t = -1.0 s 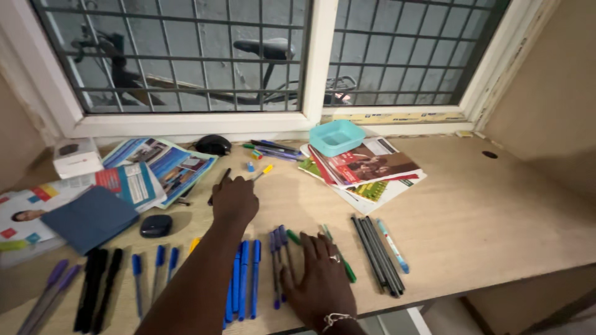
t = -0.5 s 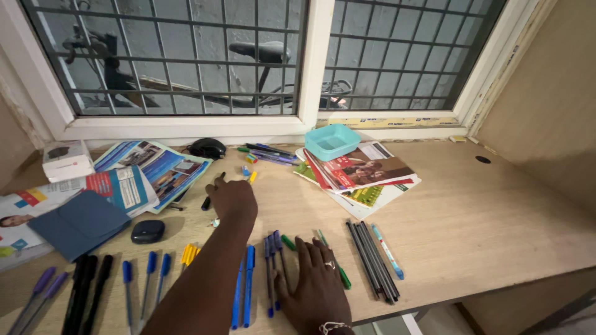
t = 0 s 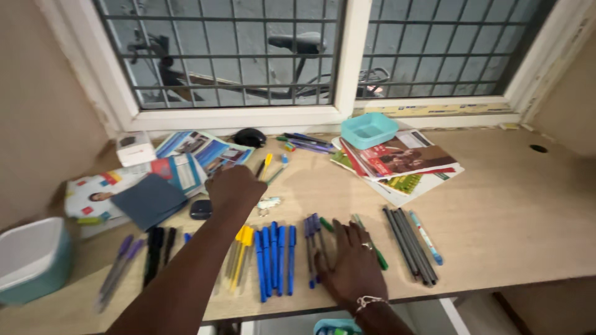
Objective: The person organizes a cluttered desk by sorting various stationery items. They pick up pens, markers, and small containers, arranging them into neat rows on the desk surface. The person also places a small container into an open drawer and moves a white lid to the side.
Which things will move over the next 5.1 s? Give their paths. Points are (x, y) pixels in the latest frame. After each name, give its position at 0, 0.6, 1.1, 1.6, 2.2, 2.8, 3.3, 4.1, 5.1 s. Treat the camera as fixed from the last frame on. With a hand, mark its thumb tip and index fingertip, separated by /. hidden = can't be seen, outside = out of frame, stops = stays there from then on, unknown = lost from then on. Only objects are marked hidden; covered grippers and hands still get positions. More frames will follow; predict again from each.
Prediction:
yellow-capped pen: (262, 170) (232, 246) (230, 249) stops
green-capped pen: (277, 174) (277, 174) (277, 174) (277, 174) (277, 174) (277, 174) (277, 174) (302, 161) (342, 225)
left hand: (259, 188)/(250, 186) (235, 255)/(228, 254) (239, 275)/(229, 261) (229, 303)/(231, 260) (197, 269)/(189, 240) (200, 266)/(178, 236) (207, 262)/(181, 229) (208, 263)/(184, 230) (200, 264)/(181, 242)
right hand: (320, 255)/(338, 220) (320, 252)/(339, 222) (321, 252)/(339, 222) (321, 253)/(338, 222) (321, 253)/(338, 223) (331, 241)/(341, 216) (292, 190)/(280, 180) (307, 166)/(307, 154) (342, 225)/(345, 206)

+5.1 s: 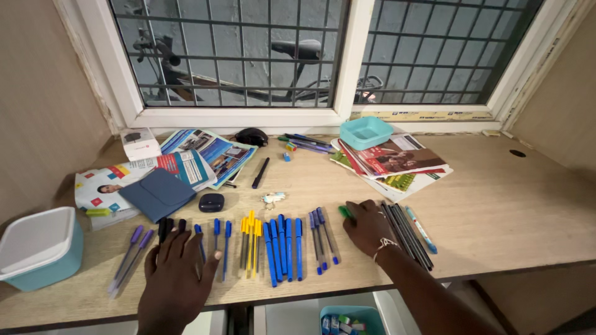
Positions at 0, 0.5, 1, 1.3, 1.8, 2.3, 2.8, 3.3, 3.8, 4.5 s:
black pen: (261, 172) (261, 172) (261, 172) (261, 172) (268, 177) (232, 162) (182, 209) (186, 230) stops
left hand: (215, 255)/(195, 235) (217, 253)/(197, 234) (222, 256)/(196, 228) (223, 258)/(195, 228) (220, 257)/(191, 227) (226, 258)/(175, 215) (222, 259)/(172, 218) (198, 263)/(185, 225) (196, 263)/(186, 237) (206, 250)/(189, 225)
right hand: (346, 220)/(347, 203) (348, 212)/(349, 200) (321, 196)/(322, 184) (292, 189)/(277, 173) (275, 183)/(266, 179) (232, 171)/(234, 149) (180, 215)/(182, 195) (198, 205)/(200, 209) (322, 197)/(319, 191) (345, 220)/(350, 207)

